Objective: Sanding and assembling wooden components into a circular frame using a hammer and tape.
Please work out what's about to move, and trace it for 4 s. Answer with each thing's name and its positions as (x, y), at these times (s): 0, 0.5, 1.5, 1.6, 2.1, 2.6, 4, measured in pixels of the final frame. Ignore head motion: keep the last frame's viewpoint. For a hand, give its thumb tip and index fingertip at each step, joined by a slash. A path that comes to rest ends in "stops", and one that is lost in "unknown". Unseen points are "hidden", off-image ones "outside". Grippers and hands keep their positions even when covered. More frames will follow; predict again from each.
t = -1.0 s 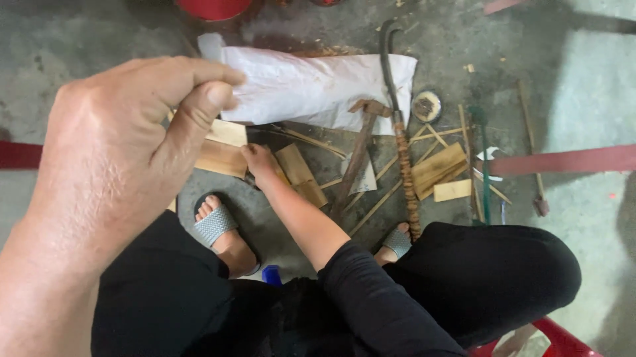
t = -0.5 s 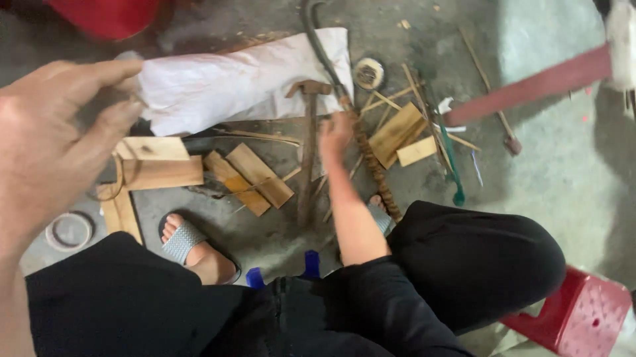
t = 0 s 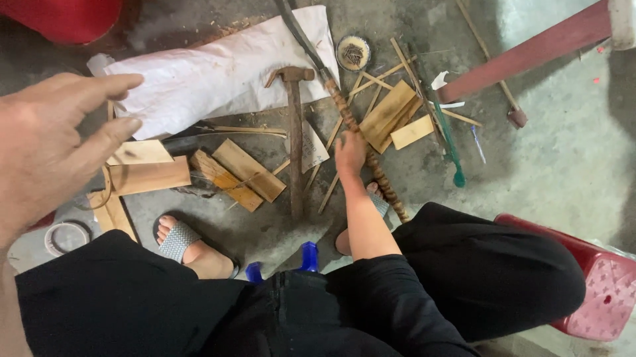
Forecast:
claw hammer with wooden handle: (295, 134) (295, 134) (295, 134) (295, 134) (295, 134) (293, 135) (211, 190)
pair of pale and brown wooden boards: (145, 167) (145, 167) (145, 167) (145, 167) (65, 175) (92, 179) (92, 179)
small white printed card: (311, 147) (308, 143) (297, 156) stops
left hand: (136, 116)/(134, 74) (130, 142)/(131, 99) outside outside outside outside (45, 193)/(40, 126)
right hand: (338, 140)/(343, 135) (310, 145)/(317, 153) (197, 170)/(208, 157) (189, 173)/(194, 167) (139, 196)/(143, 193) (286, 130)/(298, 119) (243, 167)/(241, 174)

